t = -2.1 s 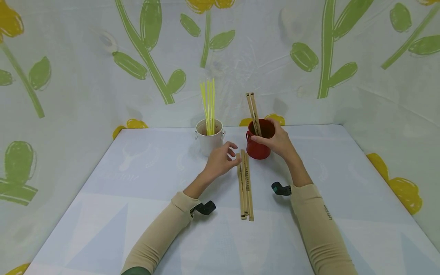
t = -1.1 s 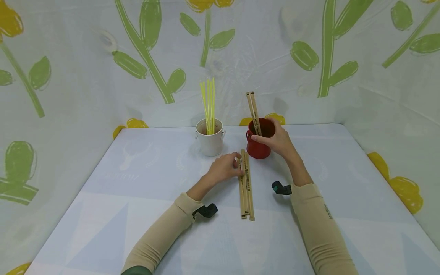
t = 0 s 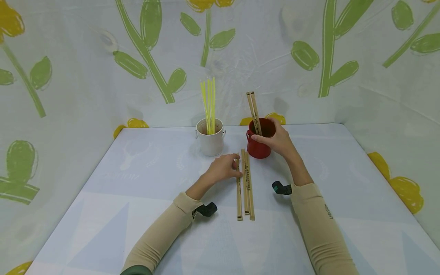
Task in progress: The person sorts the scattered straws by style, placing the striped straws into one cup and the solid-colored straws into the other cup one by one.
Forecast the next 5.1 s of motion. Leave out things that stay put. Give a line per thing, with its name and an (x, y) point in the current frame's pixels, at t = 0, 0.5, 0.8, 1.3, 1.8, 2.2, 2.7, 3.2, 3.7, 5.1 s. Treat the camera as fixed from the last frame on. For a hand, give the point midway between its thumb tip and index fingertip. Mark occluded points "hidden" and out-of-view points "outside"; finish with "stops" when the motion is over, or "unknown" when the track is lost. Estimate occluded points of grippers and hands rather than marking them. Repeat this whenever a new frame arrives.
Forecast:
brown paper-wrapped straw: (239, 187) (235, 186) (234, 186) (229, 185) (227, 184) (226, 183) (226, 183) (225, 181) (225, 177) (230, 170)
left hand: (241, 168) (239, 168) (238, 168) (235, 170) (233, 168) (232, 167) (233, 168) (231, 165) (231, 161) (235, 151)

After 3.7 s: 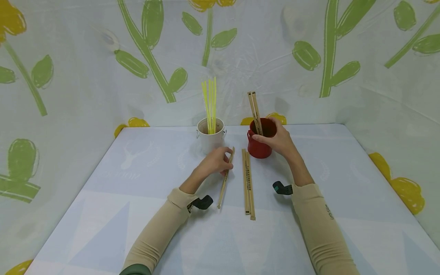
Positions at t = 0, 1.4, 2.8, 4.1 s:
brown paper-wrapped straw: (226, 177) (231, 170) (243, 146) (249, 100)
left hand: (232, 161) (236, 150) (243, 128) (247, 87)

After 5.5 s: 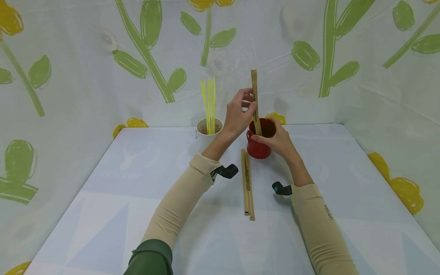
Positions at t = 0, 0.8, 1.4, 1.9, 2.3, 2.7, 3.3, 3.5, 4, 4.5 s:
brown paper-wrapped straw: (256, 108) (258, 115) (258, 117) (256, 121) stops
left hand: (254, 95) (257, 105) (256, 107) (252, 110) (249, 116) (248, 122) (249, 132) (249, 137) (248, 148) (245, 157)

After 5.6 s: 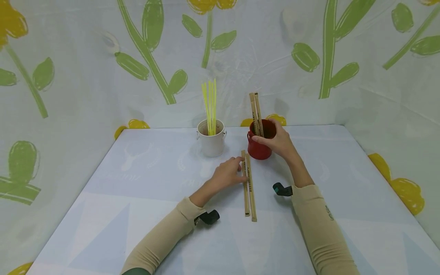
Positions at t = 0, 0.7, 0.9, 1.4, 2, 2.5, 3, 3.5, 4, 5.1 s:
brown paper-wrapped straw: (245, 183) (238, 184) (235, 184) (234, 183) (233, 183) (233, 181) (233, 179) (232, 176) (232, 171) (240, 153)
left hand: (245, 170) (241, 177) (239, 175) (238, 173) (239, 172) (238, 170) (238, 169) (237, 168) (237, 165) (243, 153)

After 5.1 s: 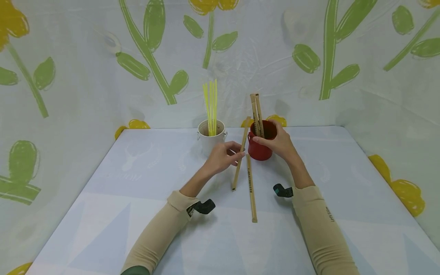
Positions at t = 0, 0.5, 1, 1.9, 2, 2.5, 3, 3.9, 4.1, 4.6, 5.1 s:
brown paper-wrapped straw: (241, 154) (245, 144) (249, 135) (252, 102) (252, 99) (252, 90) (254, 86) (255, 96) (254, 98) (255, 102) (257, 108)
left hand: (243, 153) (247, 144) (250, 132) (253, 101) (253, 98) (255, 89) (258, 84) (258, 92) (256, 95) (256, 100) (259, 106)

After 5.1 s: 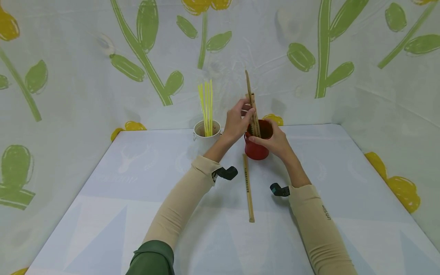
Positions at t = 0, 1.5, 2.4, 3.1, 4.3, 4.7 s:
brown paper-wrapped straw: (252, 108) (246, 119) (248, 122) stops
left hand: (254, 105) (245, 119) (245, 122) (247, 132) (244, 160) (247, 167)

